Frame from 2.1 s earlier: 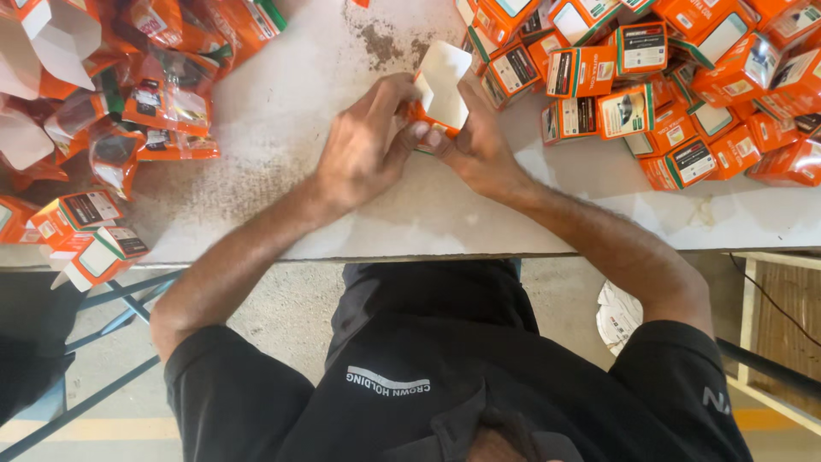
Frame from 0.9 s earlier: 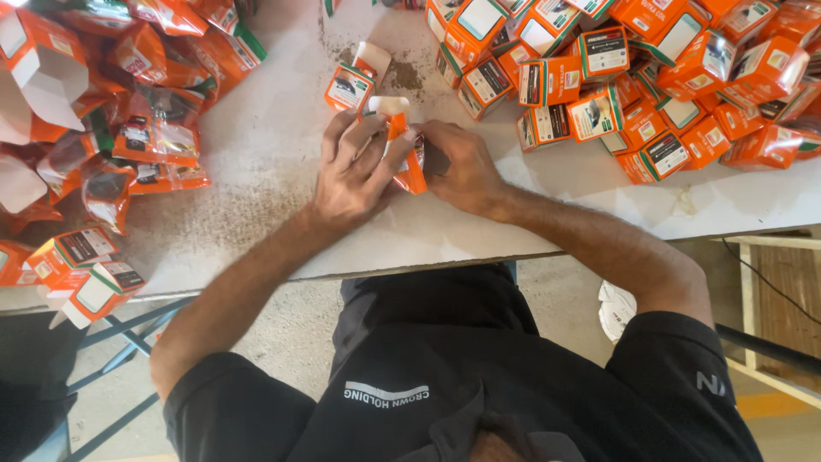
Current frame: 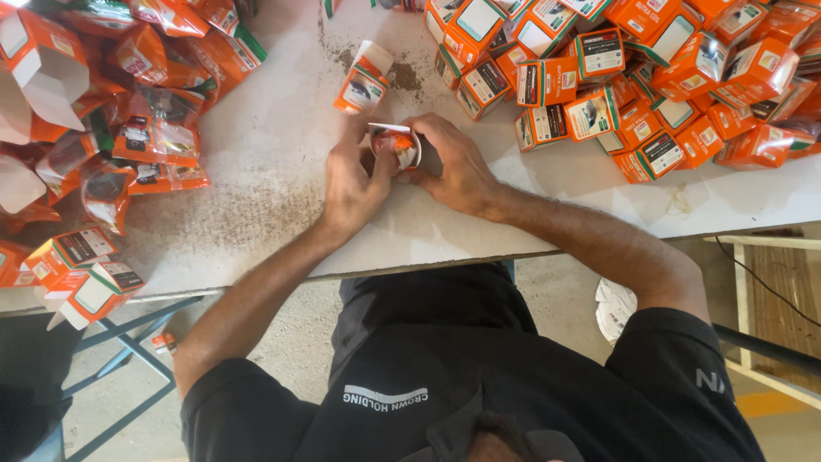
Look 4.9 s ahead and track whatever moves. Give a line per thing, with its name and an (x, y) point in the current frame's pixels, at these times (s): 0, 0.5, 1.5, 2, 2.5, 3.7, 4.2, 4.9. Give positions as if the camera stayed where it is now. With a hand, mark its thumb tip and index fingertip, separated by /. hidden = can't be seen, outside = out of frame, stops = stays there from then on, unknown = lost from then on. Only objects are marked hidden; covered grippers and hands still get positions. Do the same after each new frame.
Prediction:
small orange carton: (394, 146) (396, 145) (405, 147) (413, 148) hidden hidden hidden hidden
small orange carton: (363, 85) (363, 85) (363, 85) (363, 85) (372, 96) (411, 152) (420, 147) (411, 142)
left hand: (385, 146)/(368, 112) (391, 149)/(393, 125) (406, 167)/(400, 150) (389, 153)/(378, 119) (382, 112)/(361, 80) (411, 138)/(407, 115) (399, 144)/(406, 112) (414, 141)/(408, 123)
right hand: (404, 178)/(406, 125) (406, 179)/(398, 141) (410, 171)/(427, 129) (431, 166)/(427, 138) (434, 163)/(458, 88) (438, 138)/(407, 129) (440, 142)/(422, 131) (423, 159)/(419, 133)

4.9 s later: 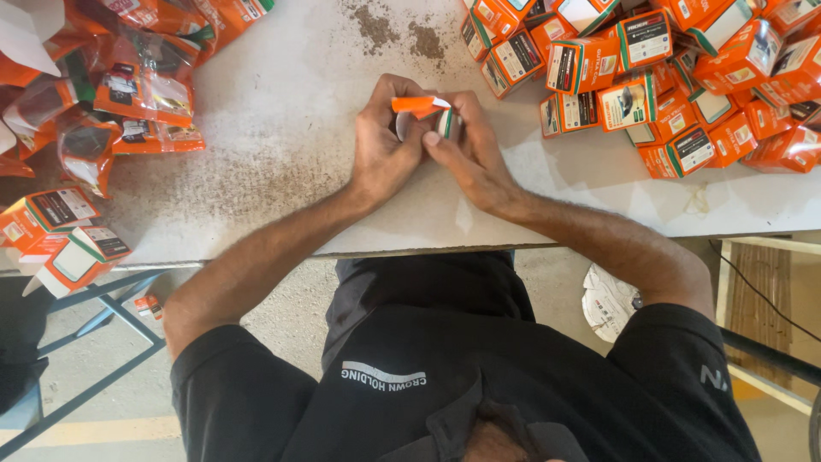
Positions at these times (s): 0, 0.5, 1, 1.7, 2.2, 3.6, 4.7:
small orange carton: (426, 119) (440, 131) (471, 134) (447, 134) (443, 127) (448, 131) hidden
left hand: (427, 118)/(423, 98) (438, 130)/(435, 107) (455, 161)/(473, 126) (442, 136)/(448, 114) (438, 125)/(444, 104) (445, 164)/(443, 146) unknown
right hand: (434, 138)/(433, 110) (451, 129)/(440, 108) (465, 116)/(460, 120) (451, 158)/(448, 123) (446, 154)/(443, 109) (460, 146)/(441, 111) unknown

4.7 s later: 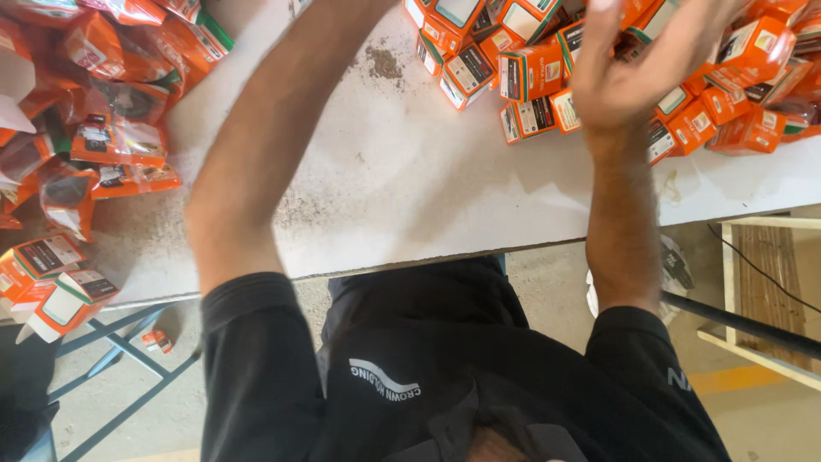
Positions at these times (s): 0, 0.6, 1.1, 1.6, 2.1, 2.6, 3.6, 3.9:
small orange carton: hidden (413, 66) (382, 113) (384, 116) (389, 114) (381, 91) (377, 117) (378, 117)
orange plastic parts packet: hidden hidden hidden (331, 79) (346, 88) (384, 113) (384, 126) hidden

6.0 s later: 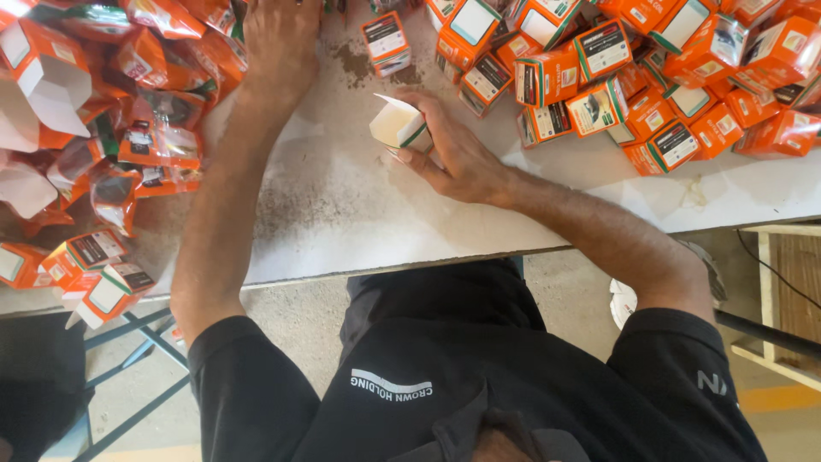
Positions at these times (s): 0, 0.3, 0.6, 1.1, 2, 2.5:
orange plastic parts packet: hidden (340, 67) (409, 150) (401, 125) (397, 128) hidden
left hand: (303, 29)/outside (337, 95)/(327, 61) (403, 175)/(399, 170) (409, 127)/(406, 110) (377, 113)/(390, 107) (401, 155)/(401, 124)
right hand: (403, 157)/(407, 94) (420, 144)/(423, 77) (425, 148)/(414, 101) (408, 162)/(417, 93) (418, 150)/(400, 115) (418, 145)/(419, 111)

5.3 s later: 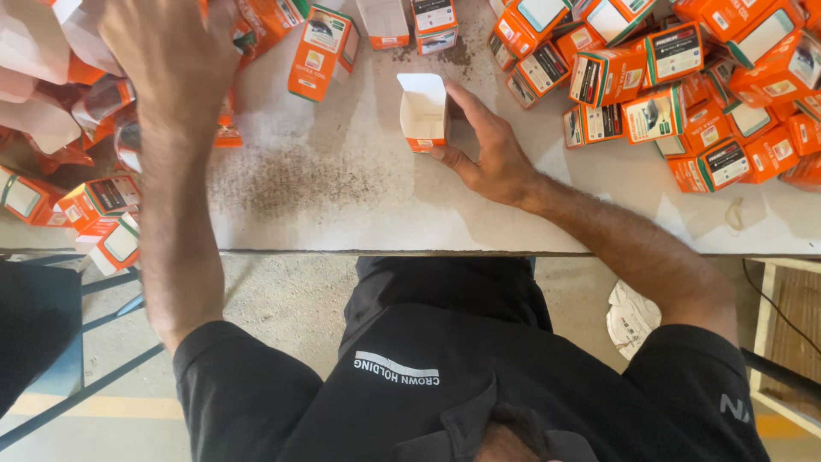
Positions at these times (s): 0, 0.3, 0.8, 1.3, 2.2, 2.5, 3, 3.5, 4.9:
small orange carton: (423, 115) (426, 113) (413, 134) (416, 138) (400, 120) (397, 119) (401, 131) (413, 135) hidden
small orange carton: (322, 54) (322, 54) (322, 54) (322, 54) (322, 54) (322, 54) (322, 54) (322, 54) (401, 128)
orange plastic parts packet: hidden hidden (187, 26) (418, 165) (409, 123) hidden hidden hidden hidden
left hand: (217, 17)/outside (255, 79)/(208, 17) (226, 66)/(208, 25) (421, 195)/(428, 188) (402, 113)/(395, 102) (397, 117)/(393, 100) (403, 119)/(406, 116) (416, 151)/(405, 126) (291, 42)/(281, 8)
right hand: (432, 153)/(446, 81) (432, 152)/(447, 80) (422, 166)/(421, 112) (433, 161)/(420, 118) (412, 161)/(419, 102) (419, 157)/(415, 109) (419, 161)/(413, 124) (421, 158)/(433, 125) (417, 160)/(420, 101)

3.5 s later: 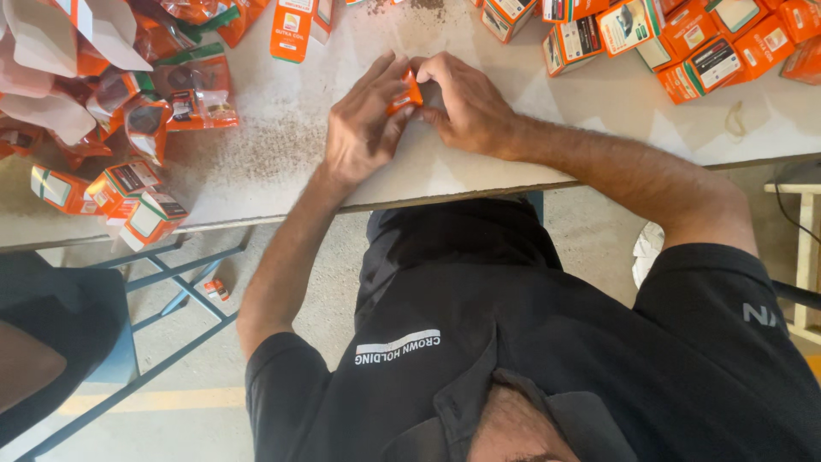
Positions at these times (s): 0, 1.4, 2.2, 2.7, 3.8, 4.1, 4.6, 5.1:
small orange carton: (299, 26) (392, 87) (397, 94) (392, 94) (386, 98) (394, 104) (400, 111) hidden
orange plastic parts packet: hidden outside (375, 122) (401, 103) (389, 108) hidden hidden hidden
left hand: (410, 108)/(396, 84) (280, 21)/outside (383, 138)/(374, 127) (410, 103)/(393, 82) (372, 89)/(372, 88) (388, 111)/(393, 89) (407, 134)/(394, 123) (362, 77)/(346, 39)
right hand: (417, 116)/(423, 78) (413, 118)/(408, 56) (417, 125)/(411, 75) (418, 125)/(409, 69) (420, 124)/(393, 92) (416, 125)/(412, 95) (418, 123)/(406, 102) outside

